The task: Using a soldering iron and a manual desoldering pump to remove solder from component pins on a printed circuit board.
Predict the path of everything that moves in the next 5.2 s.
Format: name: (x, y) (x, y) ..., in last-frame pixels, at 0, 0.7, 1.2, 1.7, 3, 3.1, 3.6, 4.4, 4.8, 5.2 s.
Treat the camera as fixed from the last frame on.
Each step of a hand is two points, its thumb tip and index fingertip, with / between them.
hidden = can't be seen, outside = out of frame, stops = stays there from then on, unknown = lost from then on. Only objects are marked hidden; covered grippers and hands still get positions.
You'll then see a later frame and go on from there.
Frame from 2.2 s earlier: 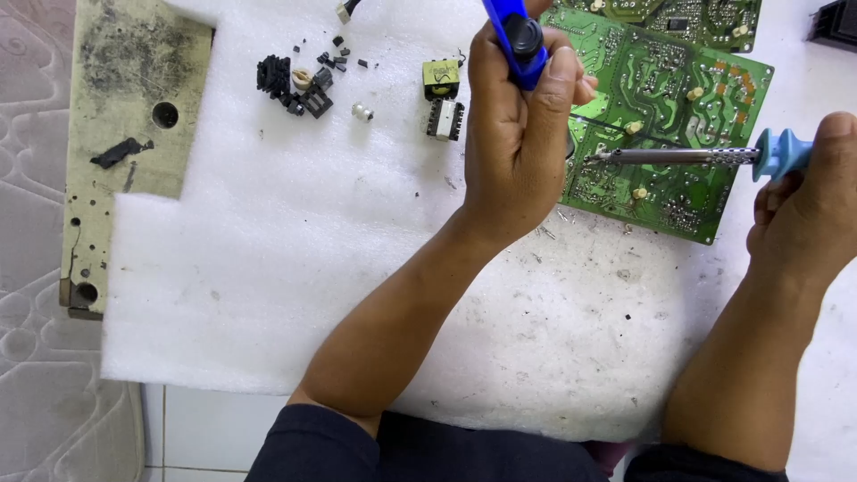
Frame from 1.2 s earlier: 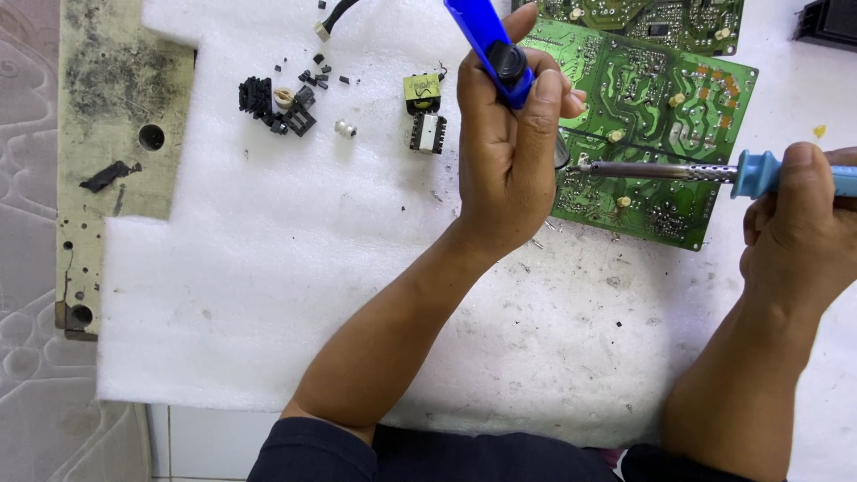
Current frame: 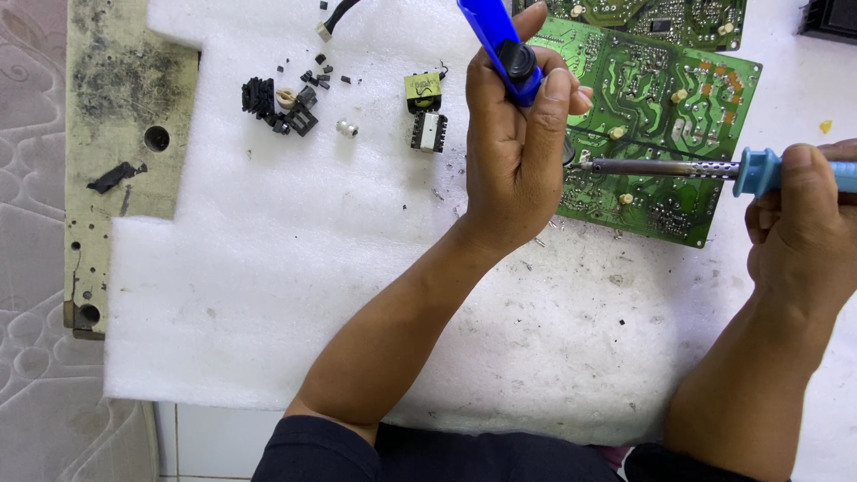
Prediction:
blue and silver desoldering pump: (525, 91) (510, 80) (412, 84) (433, 92) (456, 82) (456, 81) (449, 77) (480, 91) (487, 96) (505, 101)
soldering iron with light blue handle: (750, 171) (786, 171) (759, 171) (755, 169) (786, 169) (777, 174) (763, 169) (754, 173) (754, 167) (754, 174)
left hand: (554, 82)/(539, 18) (549, 113)/(571, 47) (397, 48)/(411, 10) (413, 46)/(450, 25) (493, 73)/(468, 24) (493, 73)/(468, 22) (476, 67)/(463, 20) (512, 81)/(495, 27) (518, 87)/(506, 32) (540, 96)/(527, 37)
right hand: (798, 147)/(800, 169) outside/(822, 168) (836, 151)/(800, 170) (827, 149)/(798, 165) (856, 151)/(817, 173) (840, 151)/(812, 185) (816, 169)/(805, 163) (836, 142)/(795, 163) (830, 134)/(797, 159) (813, 144)/(809, 162)

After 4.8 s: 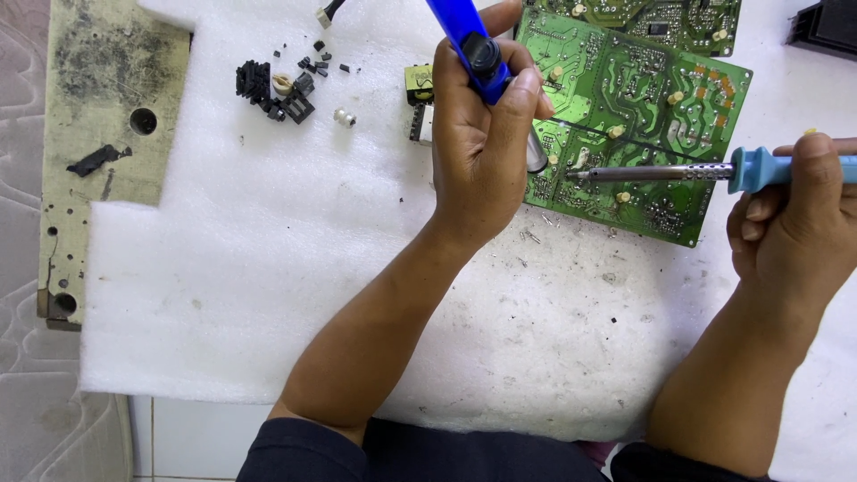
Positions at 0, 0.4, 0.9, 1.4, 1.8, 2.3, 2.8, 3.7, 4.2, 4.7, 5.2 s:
blue and silver desoldering pump: (493, 86) (510, 92) (535, 96) (450, 105) (442, 88) (441, 88) (492, 87) (533, 97) (476, 61) (438, 82) (449, 65)
soldering iron with light blue handle: (745, 170) (744, 177) (786, 168) (749, 175) (745, 171) (744, 173) (735, 184) (742, 178) (759, 180) (748, 176) (744, 176)
left hand: (525, 77)/(515, 22) (546, 87)/(535, 27) (568, 98)/(564, 37) (341, 73)/(484, 145) (435, 41)/(449, 6) (432, 42)/(462, 13) (527, 80)/(512, 19) (566, 92)/(555, 28) (502, 56)/(521, 17) (428, 23)/(432, 22) (468, 47)/(456, 5)
right hand: (818, 139)/(786, 163) (800, 148)/(796, 166) outside/(817, 166) (825, 143)/(794, 165) (820, 143)/(787, 162) (817, 143)/(790, 164) (793, 160)/(804, 177) (815, 146)/(802, 174) (845, 154)/(795, 176) (825, 147)/(790, 173) (820, 144)/(791, 169)

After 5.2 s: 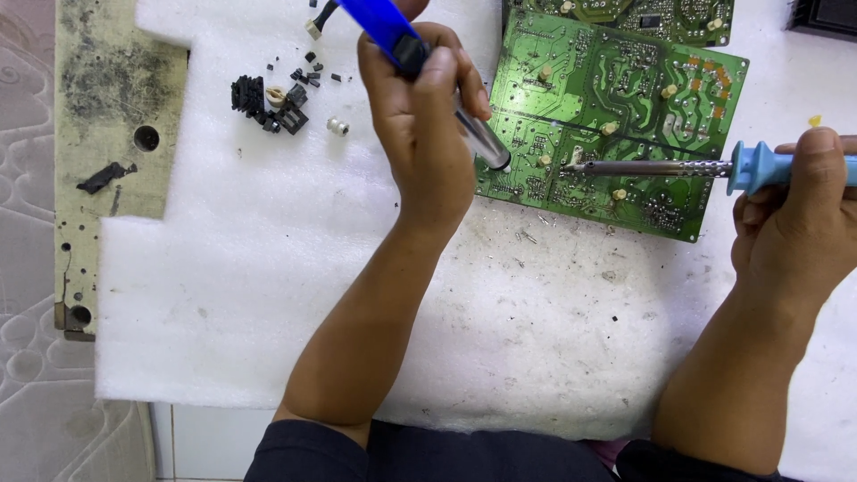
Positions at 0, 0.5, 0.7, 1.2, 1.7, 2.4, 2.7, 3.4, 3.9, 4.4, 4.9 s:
blue and silver desoldering pump: (428, 74) (458, 73) (479, 80) (515, 91) (526, 93) (412, 94) (400, 84) (428, 79) (474, 80) (493, 106) (504, 113)
soldering iron with light blue handle: (743, 169) (743, 170) (743, 170) (739, 174) (735, 178) (767, 169) (736, 169) (727, 169) (723, 177) (711, 190) (709, 192)
left hand: (447, 56)/(431, 15) (483, 65)/(464, 23) (510, 74)/(486, 7) (551, 82)/(532, 17) (559, 85)/(538, 13) (303, 74)/(450, 123) (369, 29)/(416, 5) (418, 44)/(440, 23) (502, 61)/(496, 12) (536, 99)/(501, 22) (543, 109)/(519, 31)
right hand: (819, 133)/(791, 159) (820, 136)/(783, 164) (819, 137)/(801, 161) (795, 144)/(793, 161) (782, 154)/(790, 162) (844, 144)/(805, 163) (806, 141)/(790, 159) (793, 141)/(783, 162) (778, 151)/(781, 165) (759, 169)/(770, 177) (751, 172)/(761, 178)

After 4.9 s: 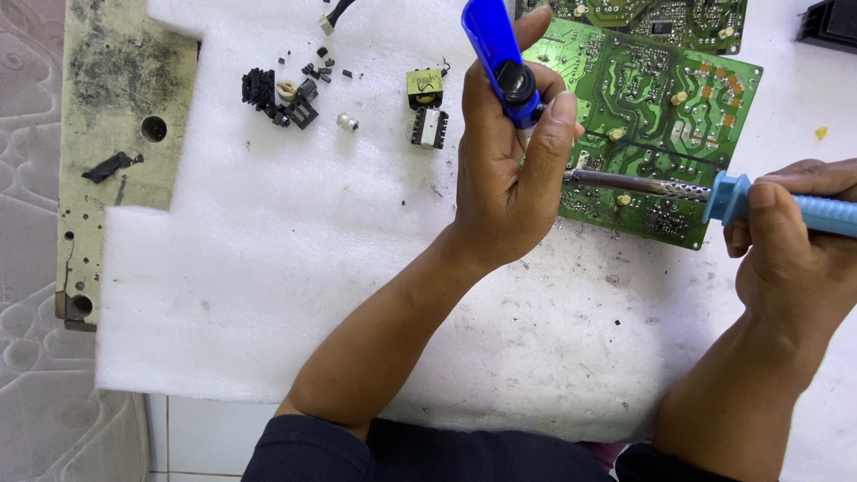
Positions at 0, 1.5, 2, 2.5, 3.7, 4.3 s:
blue and silver desoldering pump: (524, 110) (428, 84) (394, 69) (401, 54) (401, 62) (401, 62)
soldering iron with light blue handle: (719, 197) (787, 162) hidden hidden outside (850, 119)
green circuit board with heatsink: (625, 133) (625, 133) (625, 133) (625, 133) (684, 120) (628, 110)
left hand: (562, 107)/(541, 29) (416, 39)/(422, 36) (403, 36)/(383, 20) (420, 55)/(381, 1) (607, 113)/(609, 89) (591, 172)/(559, 112)
right hand: (762, 178)/(772, 185) outside/(823, 159) unknown

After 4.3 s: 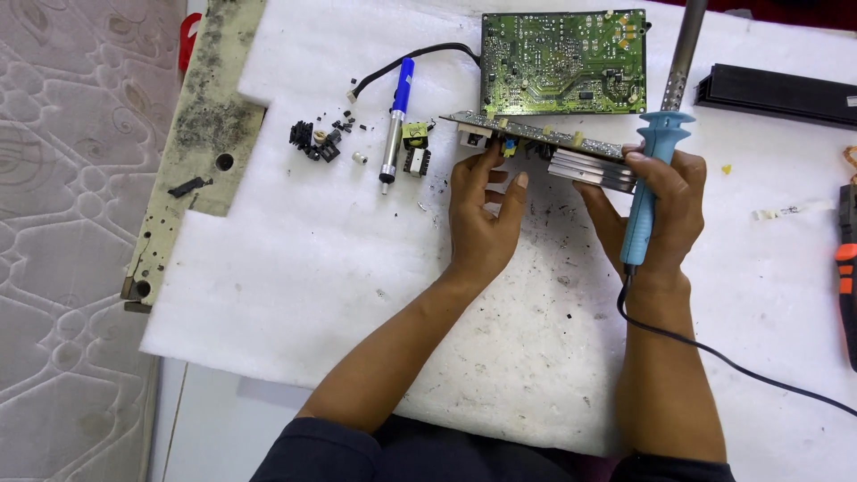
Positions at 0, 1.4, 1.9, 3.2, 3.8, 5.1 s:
soldering iron with light blue handle: (663, 131) (670, 130) (674, 123) (644, 135) (646, 152) (653, 172)
green circuit board with heatsink: (546, 142) (550, 140) (548, 137) (541, 143) (541, 157) (544, 163)
left hand: (519, 181)/(497, 142) (479, 159)/(457, 93) (492, 178)/(474, 145) (506, 180)/(496, 178) (493, 193)/(486, 177) (497, 203)/(488, 187)
right hand: (580, 180)/(634, 161) (590, 186)/(652, 165) (586, 182)/(655, 158) (581, 203)/(632, 163) (661, 189)/(673, 167) (724, 155)/(687, 162)

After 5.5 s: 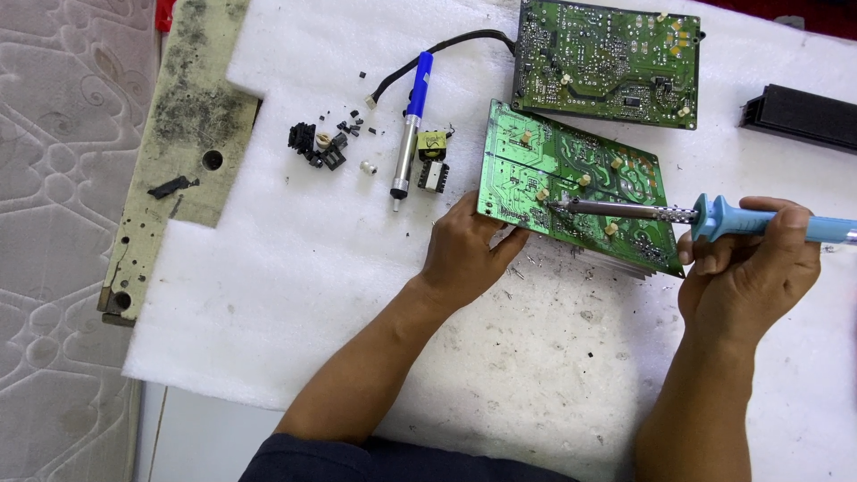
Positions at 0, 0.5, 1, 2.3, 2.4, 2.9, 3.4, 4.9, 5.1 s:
soldering iron with light blue handle: (708, 218) (704, 225) (701, 225) (698, 225) (700, 228) (730, 226) (739, 225) (695, 223) (700, 225)
left hand: (527, 231)/(514, 217) (531, 236)/(523, 224) (531, 237)/(522, 227) (527, 238)/(513, 250) (531, 242)/(519, 241) (526, 224)/(536, 209) (535, 238)/(545, 222) (531, 238)/(536, 225) (532, 242)/(538, 224)
right hand: (800, 212)/(745, 213) (788, 213)/(739, 224) (785, 218)/(736, 225) (783, 215)/(736, 225) (783, 220)/(739, 227) (827, 236)/(767, 226) (833, 227)/(774, 223) (775, 203)/(732, 217) (781, 204)/(739, 220)

